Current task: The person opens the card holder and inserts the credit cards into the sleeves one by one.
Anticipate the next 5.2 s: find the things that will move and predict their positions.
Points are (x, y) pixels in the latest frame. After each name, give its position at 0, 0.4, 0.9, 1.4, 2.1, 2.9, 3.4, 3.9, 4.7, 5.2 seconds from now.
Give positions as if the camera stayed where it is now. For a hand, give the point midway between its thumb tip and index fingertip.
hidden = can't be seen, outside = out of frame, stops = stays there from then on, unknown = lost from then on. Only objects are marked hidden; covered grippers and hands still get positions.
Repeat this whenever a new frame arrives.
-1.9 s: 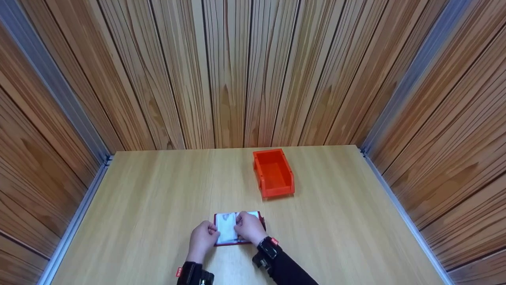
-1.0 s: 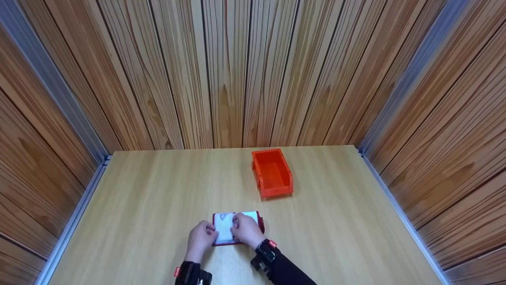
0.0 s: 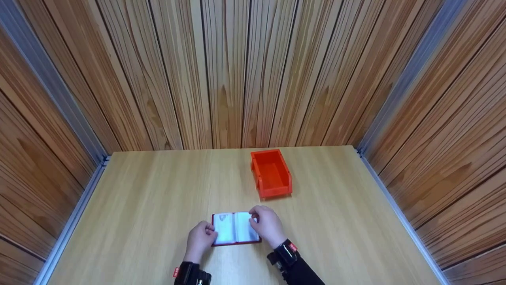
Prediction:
right hand: (254, 217) (263, 221) (268, 223) (269, 225) (268, 222) (275, 224) stops

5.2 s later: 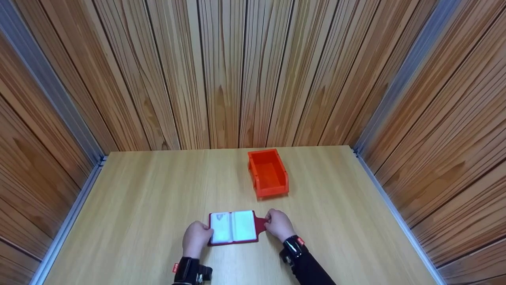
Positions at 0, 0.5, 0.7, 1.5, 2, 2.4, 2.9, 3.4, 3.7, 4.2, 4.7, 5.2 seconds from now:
red card holder: (233, 227) (234, 227) (236, 226) (245, 225) stops
left hand: (213, 233) (216, 226) (220, 223) (243, 223) (244, 228) stops
right hand: (271, 224) (271, 224) (271, 224) (271, 224) (271, 223) (271, 224) (271, 224) (269, 224) (265, 222) (258, 223) stops

